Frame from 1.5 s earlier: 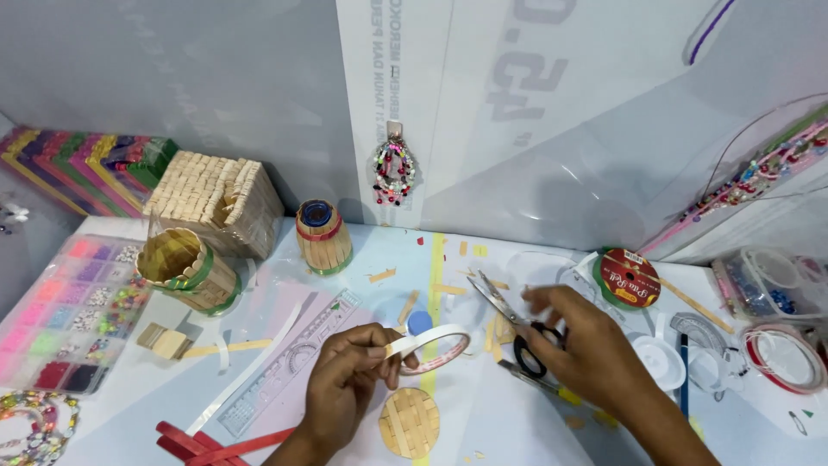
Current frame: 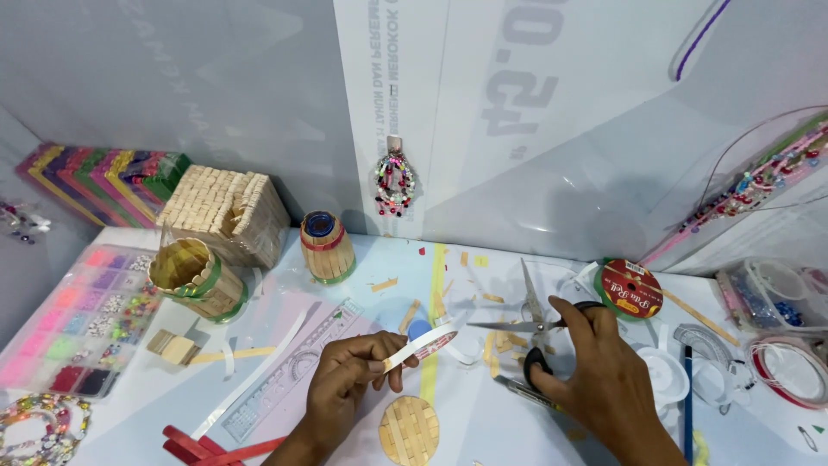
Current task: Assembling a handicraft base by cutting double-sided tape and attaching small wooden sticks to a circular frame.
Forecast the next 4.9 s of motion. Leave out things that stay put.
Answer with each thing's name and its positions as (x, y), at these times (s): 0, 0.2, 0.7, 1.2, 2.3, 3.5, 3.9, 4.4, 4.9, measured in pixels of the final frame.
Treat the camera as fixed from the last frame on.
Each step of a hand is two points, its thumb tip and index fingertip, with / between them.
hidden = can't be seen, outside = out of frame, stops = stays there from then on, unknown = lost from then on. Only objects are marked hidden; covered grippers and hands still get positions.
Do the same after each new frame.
black-handled scissors: (538, 328) (532, 340) (487, 391) (489, 392) (503, 405) (467, 430) stops
roll of white double-sided tape: (424, 346) (427, 347) (398, 314) (411, 316) (426, 328) (443, 338) (451, 341) stops
left hand: (376, 369)/(375, 389) (377, 376)/(378, 392) (375, 347)/(377, 373) (399, 377)/(406, 395) (401, 376)/(403, 394) (430, 403)/(431, 421) (437, 414)/(435, 431) (436, 419)/(431, 438) (433, 418)/(428, 437)
right hand: (534, 367)/(555, 299) (509, 385)/(543, 301) (499, 426)/(472, 375) (489, 410)/(482, 349) outside/(496, 448) outside/(453, 457) (468, 459)/(448, 455) (482, 457)/(448, 456) (476, 463)/(450, 458)

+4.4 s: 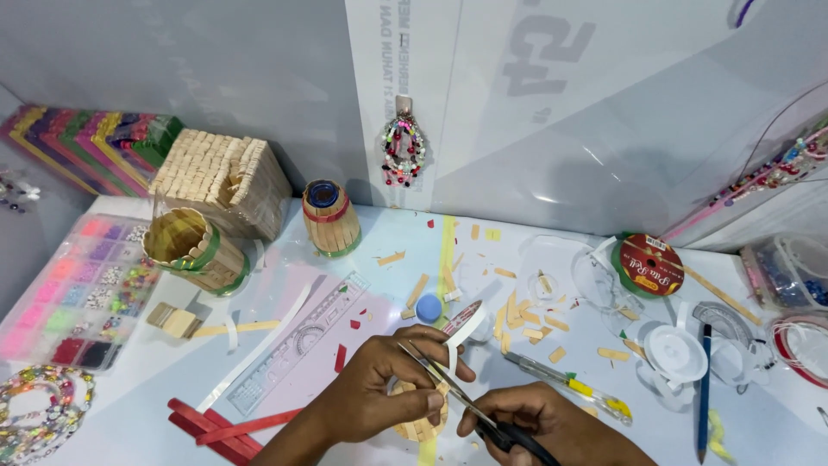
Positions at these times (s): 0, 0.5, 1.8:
black-handled scissors: (474, 409) (473, 409) (486, 364)
roll of white double-sided tape: (464, 322) (463, 323) (415, 304)
left hand: (448, 399)/(442, 419) (445, 398)/(439, 418) (450, 355)/(432, 320)
right hand: (496, 438)/(458, 434) (488, 443)/(460, 435) (483, 396)/(493, 332)

